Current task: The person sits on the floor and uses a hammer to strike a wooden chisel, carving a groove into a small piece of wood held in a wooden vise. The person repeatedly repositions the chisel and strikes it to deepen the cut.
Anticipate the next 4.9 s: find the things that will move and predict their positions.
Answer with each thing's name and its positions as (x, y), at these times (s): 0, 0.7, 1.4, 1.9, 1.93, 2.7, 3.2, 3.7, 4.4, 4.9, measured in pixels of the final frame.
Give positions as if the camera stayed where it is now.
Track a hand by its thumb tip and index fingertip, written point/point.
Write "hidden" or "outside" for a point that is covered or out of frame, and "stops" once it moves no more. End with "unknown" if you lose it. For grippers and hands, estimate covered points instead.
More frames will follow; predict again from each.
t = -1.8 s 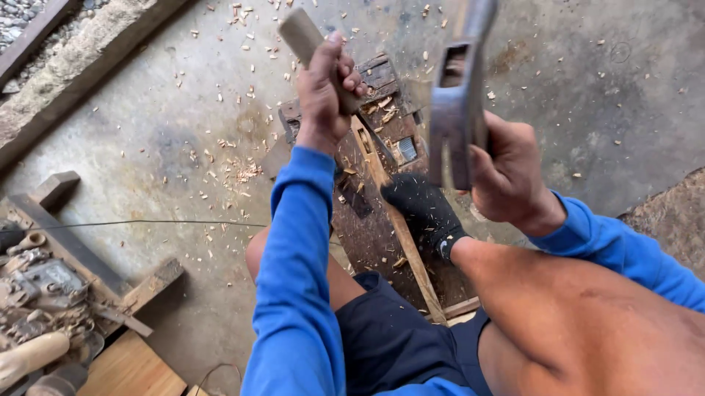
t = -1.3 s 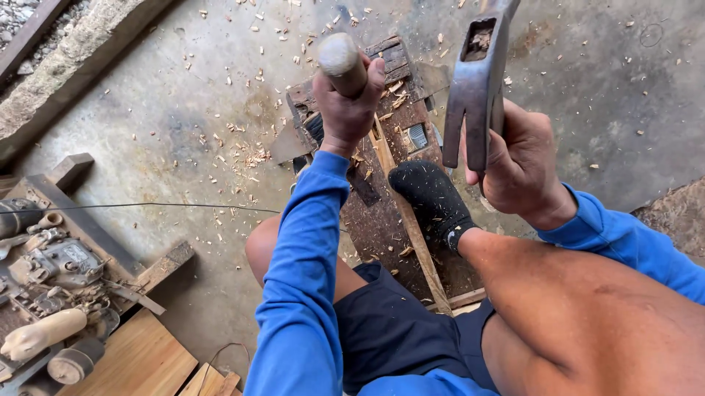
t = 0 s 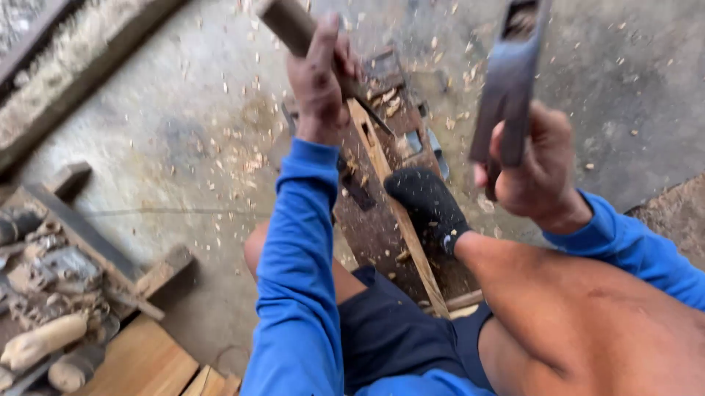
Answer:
steel claw hammer: (509, 88) (502, 95) (419, 103) (450, 76) (454, 80) (457, 81) (463, 95) (461, 87) (459, 95) (379, 108)
wooden-handled chisel: (325, 61) (362, 104) (371, 153) (337, 55) (333, 55) (361, 61) (325, 76) (336, 90) (322, 92) (356, 124)
left hand: (348, 26)/(342, 37) (393, 90)/(375, 87) (391, 132)/(387, 119) (355, 37)/(346, 46) (346, 38)/(338, 47) (384, 53)/(369, 41) (340, 30)/(336, 47) (362, 74)/(352, 82) (346, 77)/(340, 80) (383, 112)/(369, 90)
right hand: (507, 133)/(482, 143) (488, 137)/(475, 144) (422, 147)/(440, 135) (460, 124)/(447, 137) (462, 123)/(449, 137) (466, 119)/(455, 140) (477, 118)/(460, 144) (471, 121)/(453, 145) (469, 126)/(454, 149) (397, 147)/(428, 125)

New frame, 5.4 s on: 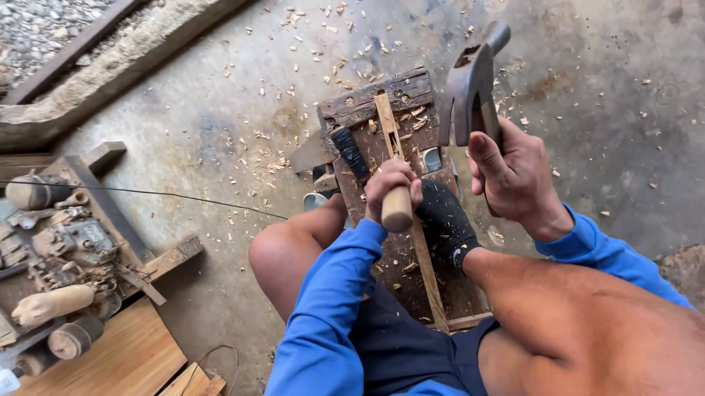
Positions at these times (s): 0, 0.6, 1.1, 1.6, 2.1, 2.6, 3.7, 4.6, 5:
steel claw hammer: (476, 93) (479, 97) (470, 98) (508, 177) (441, 238) (457, 262) (437, 241) (463, 208) (499, 216)
wooden-handled chisel: (397, 198) (341, 209) (389, 188) (417, 196) (415, 200) (406, 204) (406, 207) (364, 118) (394, 145)
left hand: (420, 179)/(406, 178) (403, 194)/(388, 197) (417, 173)/(404, 170) (437, 179)/(429, 179) (433, 185)/(426, 185) (420, 199)/(420, 188) (419, 205)/(424, 196) (402, 112)/(390, 116) (417, 133)/(404, 128)
right hand: (474, 138)/(468, 146) (479, 140)/(469, 149) (473, 141)/(465, 151) (494, 189)/(493, 173) (467, 241)/(473, 223) (470, 257)/(466, 232) (468, 242)/(473, 234) (467, 219)/(473, 197) (472, 222)/(488, 196)

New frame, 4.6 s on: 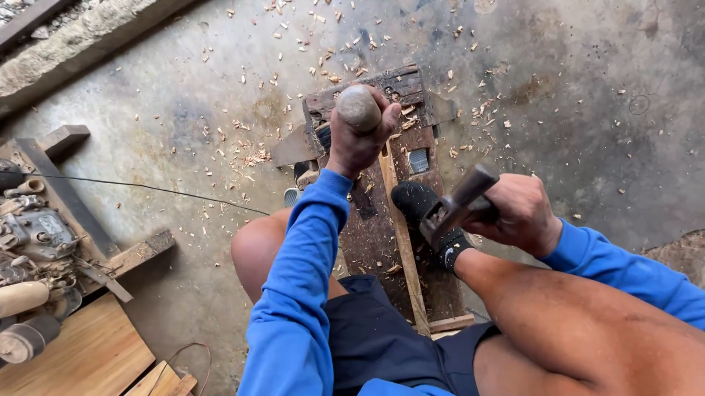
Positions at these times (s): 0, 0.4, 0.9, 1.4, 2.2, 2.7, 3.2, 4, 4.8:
steel claw hammer: (457, 211) (495, 221) (459, 196) (495, 135) (524, 145) (533, 130) (529, 127) (530, 123) (479, 85)
wooden-handled chisel: (360, 113) (390, 143) (404, 158) (374, 134) (333, 77) (351, 80) (377, 65) (318, 82) (390, 65)
left hand: (400, 110)/(387, 113) (413, 132)/(401, 126) (427, 157)/(415, 147) (406, 118)/(393, 120) (336, 39)/(341, 57) (380, 67)/(370, 73) (405, 58)/(393, 59) (326, 53)/(328, 64) (421, 62)/(389, 41)
right hand: (460, 222)/(468, 200) (467, 225)/(485, 200) (446, 199)/(465, 187) (478, 175)/(480, 171) (512, 163)/(500, 176) (517, 166)/(502, 170) (515, 164)/(501, 166) (519, 157)/(502, 166) (483, 125)/(475, 135)

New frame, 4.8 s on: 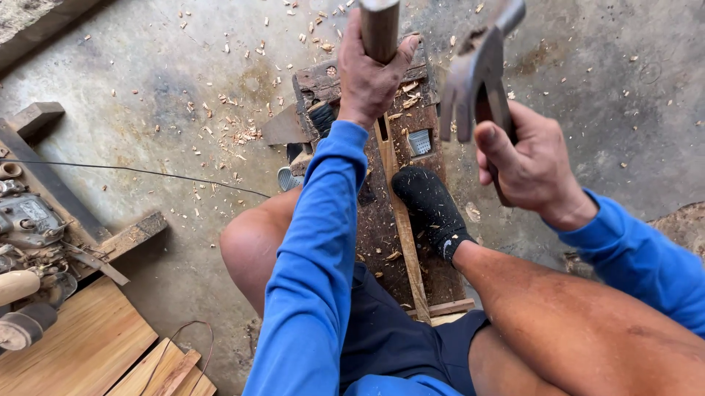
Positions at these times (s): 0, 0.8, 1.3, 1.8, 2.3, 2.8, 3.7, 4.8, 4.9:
steel claw hammer: (485, 79) (474, 36) (468, 13) outside outside (462, 31) outside (475, 28) (486, 60)
wooden-handled chisel: (380, 46) (379, 41) (375, 42) (376, 42) (382, 62) (358, 43) (379, 30) (386, 104) (387, 108)
left hand: (416, 42)/(377, 17) (406, 28)/(378, 1) (403, 31)/(380, 18) (405, 45)/(388, 30) (414, 60)/(401, 48) (389, 36)/(376, 37) (402, 31)/(389, 30) (415, 100)/(404, 90) (422, 113)/(410, 89)

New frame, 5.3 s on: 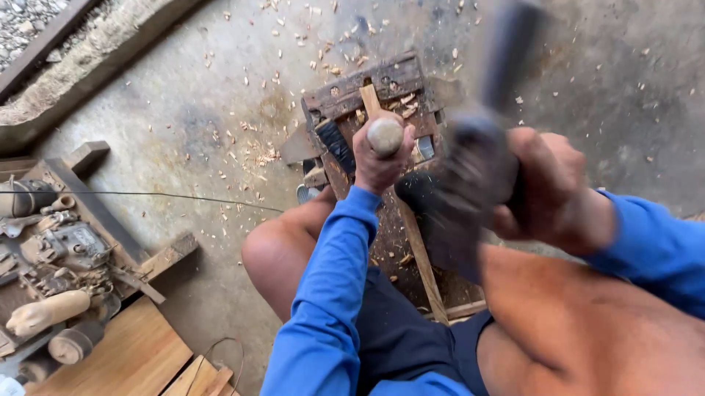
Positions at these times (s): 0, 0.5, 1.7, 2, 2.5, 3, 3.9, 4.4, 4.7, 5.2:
steel claw hammer: (485, 165) (491, 80) (496, 92) (481, 106) (467, 290) (434, 253) (433, 249) (467, 286) (476, 292) (440, 240)
wooden-handled chisel: (384, 139) (384, 122) (366, 198) (406, 193) (407, 212) (406, 214) (385, 150) (411, 212) (410, 212) (409, 204)
left hand: (414, 138)/(404, 130) (418, 107)/(401, 104) (386, 196)/(361, 194) (421, 209)/(398, 194) (435, 208)/(428, 214) (431, 209)/(426, 217) (416, 136)/(400, 133) (443, 209)/(434, 213) (438, 211)/(432, 215) (429, 203)/(427, 200)
right hand: (449, 184)/(466, 147) (482, 139)/(473, 135) (495, 138)/(480, 144) (481, 160)/(476, 159) (477, 258)/(477, 243) (475, 253)/(476, 240) (460, 249)/(464, 226) (476, 260)/(479, 245) (473, 254)/(480, 240) (469, 240)/(475, 221)

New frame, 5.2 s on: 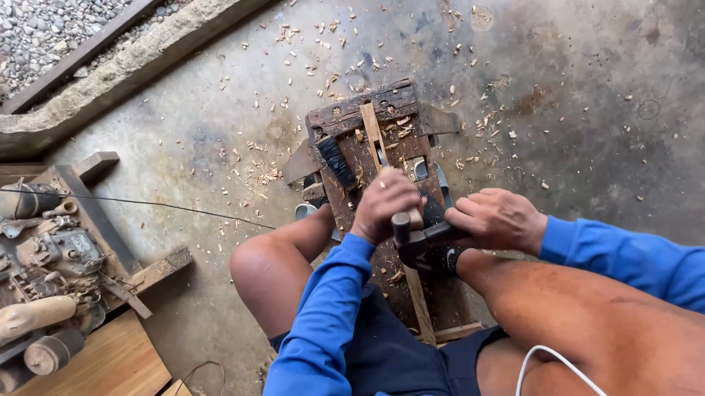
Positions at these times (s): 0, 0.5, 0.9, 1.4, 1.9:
steel claw hammer: (427, 236) (438, 232) (436, 226) (436, 130) (500, 101)
wooden-handled chisel: (399, 198) (346, 128) (361, 136) (388, 187) (375, 87)
left hand: (417, 199)/(416, 194) (381, 117)/(361, 113) (395, 125)/(378, 121) (414, 184)/(406, 183) (393, 76)/(384, 74)
right hand: (455, 238)/(461, 218) (457, 239)/(458, 211) (457, 235)/(459, 204) (439, 168)/(460, 157) (486, 140)/(480, 147)

